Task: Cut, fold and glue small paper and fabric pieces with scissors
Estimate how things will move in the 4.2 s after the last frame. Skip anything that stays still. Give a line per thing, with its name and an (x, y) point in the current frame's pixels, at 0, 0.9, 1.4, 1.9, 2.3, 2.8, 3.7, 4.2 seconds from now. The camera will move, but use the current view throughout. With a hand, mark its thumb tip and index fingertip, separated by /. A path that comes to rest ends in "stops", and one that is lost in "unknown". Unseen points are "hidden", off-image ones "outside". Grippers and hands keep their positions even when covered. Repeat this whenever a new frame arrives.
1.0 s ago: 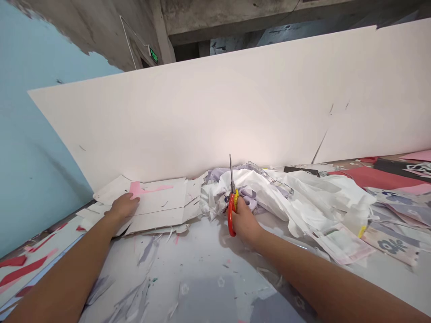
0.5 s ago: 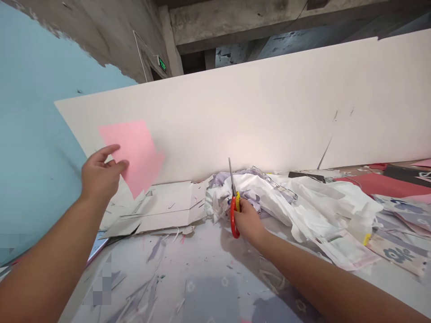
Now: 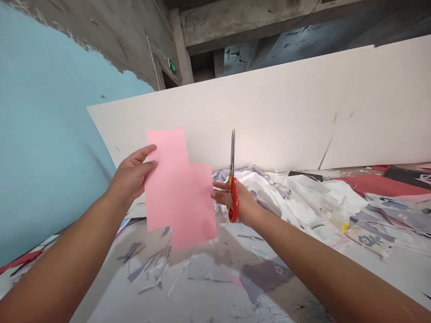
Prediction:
large notched pink paper sheet: (178, 191) (183, 232) (182, 212) (187, 214) (181, 209) (186, 210) (186, 221) (199, 238)
red and yellow handled scissors: (232, 179) (241, 213) (251, 216) (252, 226) (254, 230) (250, 239) (262, 255) hidden
left hand: (159, 165)/(157, 149) (165, 241)/(171, 234) (168, 226)/(171, 224) (175, 229)/(174, 232) (171, 226)/(172, 228) (175, 228)/(177, 235) (167, 231)/(165, 234) (173, 235)/(174, 237)
right hand: (213, 196)/(219, 185) (232, 217)/(240, 224) (240, 223)/(245, 230) (241, 234)/(254, 241) (247, 238)/(265, 247) (251, 250)/(263, 257) (278, 275)/(281, 274) unknown

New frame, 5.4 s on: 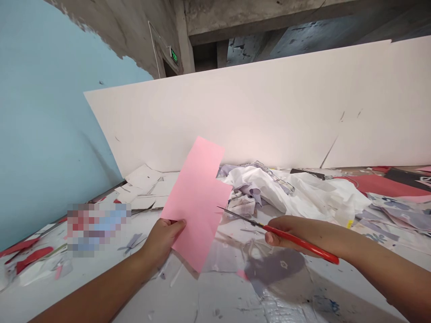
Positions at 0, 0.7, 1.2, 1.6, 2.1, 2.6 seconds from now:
right hand: (266, 237)/(285, 245) (262, 240)/(277, 248) (261, 241)/(274, 249) (260, 239)/(274, 249) (258, 238)/(273, 248) (258, 243)/(278, 246)

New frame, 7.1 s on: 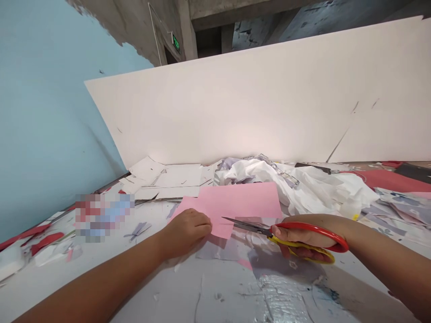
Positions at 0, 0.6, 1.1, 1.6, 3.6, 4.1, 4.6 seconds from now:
large notched pink paper sheet: hidden (221, 219) (224, 221) (224, 220) (220, 226) (216, 228) (199, 254)
red and yellow handled scissors: (273, 232) (279, 232) (278, 236) (276, 238) (287, 237) (284, 241) (274, 266)
right hand: (271, 226)/(296, 258) (274, 242)/(301, 254) (278, 245)/(306, 246) (275, 246)/(305, 250) (282, 241)/(319, 261) (286, 252)/(318, 259) (287, 295)/(302, 299)

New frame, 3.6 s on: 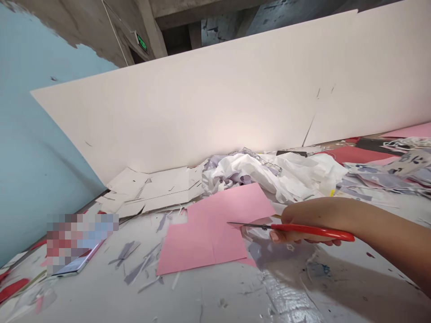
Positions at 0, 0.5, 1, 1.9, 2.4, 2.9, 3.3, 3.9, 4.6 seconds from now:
large notched pink paper sheet: (212, 230) (207, 234) (193, 266) (138, 252) (162, 292) (188, 295) (176, 275) (167, 285) hidden
red and yellow handled scissors: (277, 227) (275, 232) (269, 260) (266, 257) (257, 239) (254, 235) (261, 241) (260, 225) (259, 229)
right hand: (273, 231)/(308, 244) (278, 243)/(308, 242) (285, 288)/(299, 287) (273, 284)/(291, 275) (257, 255)/(274, 256) (266, 245)/(277, 254) (269, 250)/(290, 259) (257, 235)/(286, 242) (257, 235)/(283, 244)

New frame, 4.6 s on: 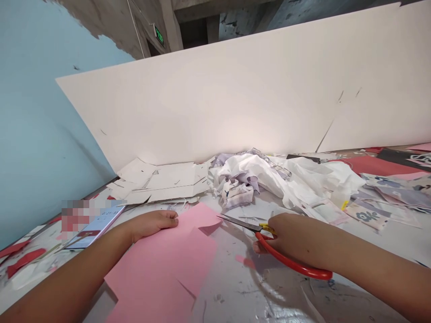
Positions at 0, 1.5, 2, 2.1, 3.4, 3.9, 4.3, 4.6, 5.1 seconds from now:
large notched pink paper sheet: hidden (188, 246) (196, 246) (196, 247) (194, 249) (194, 251) (195, 254) stops
red and yellow handled scissors: (263, 231) (262, 201) (257, 211) (254, 212) (249, 221) (249, 220) (248, 221) (245, 221) (244, 220)
right hand: (260, 237)/(287, 250) (263, 220)/(277, 219) (265, 231)/(273, 228) (265, 233)/(271, 230) (255, 240)/(269, 238) (260, 243)/(272, 239) (258, 242)/(272, 236) (257, 236)/(263, 238) (248, 233)/(255, 242)

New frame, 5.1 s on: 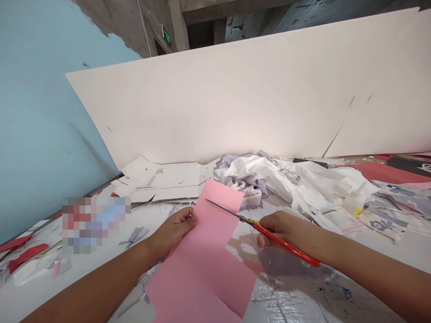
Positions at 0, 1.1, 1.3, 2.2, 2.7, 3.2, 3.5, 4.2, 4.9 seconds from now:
large notched pink paper sheet: (203, 258) (201, 268) (200, 269) (204, 263) (275, 244) (282, 248) stops
red and yellow handled scissors: (256, 224) (246, 229) (245, 228) (266, 207) (304, 167) (276, 195) (269, 235) (260, 240) (258, 241)
small pink paper rectangle: hidden hidden hidden (239, 232) (239, 232) (224, 226) (215, 221) (212, 212) (195, 215)
left hand: (198, 216)/(202, 218) (201, 223)/(204, 227) (201, 223)/(204, 226) (195, 218)/(196, 217) (212, 200)/(210, 205) (217, 219)/(210, 203) (207, 214)/(204, 203) (204, 205)/(199, 207) (189, 210)/(181, 217)
right hand: (261, 238)/(268, 248) (259, 250)/(262, 248) (258, 249)/(262, 248) (252, 225)/(260, 227) (286, 191)/(301, 187) (295, 204)/(298, 202) (290, 242)/(296, 237) (268, 232)/(270, 243) (264, 229)/(266, 241)

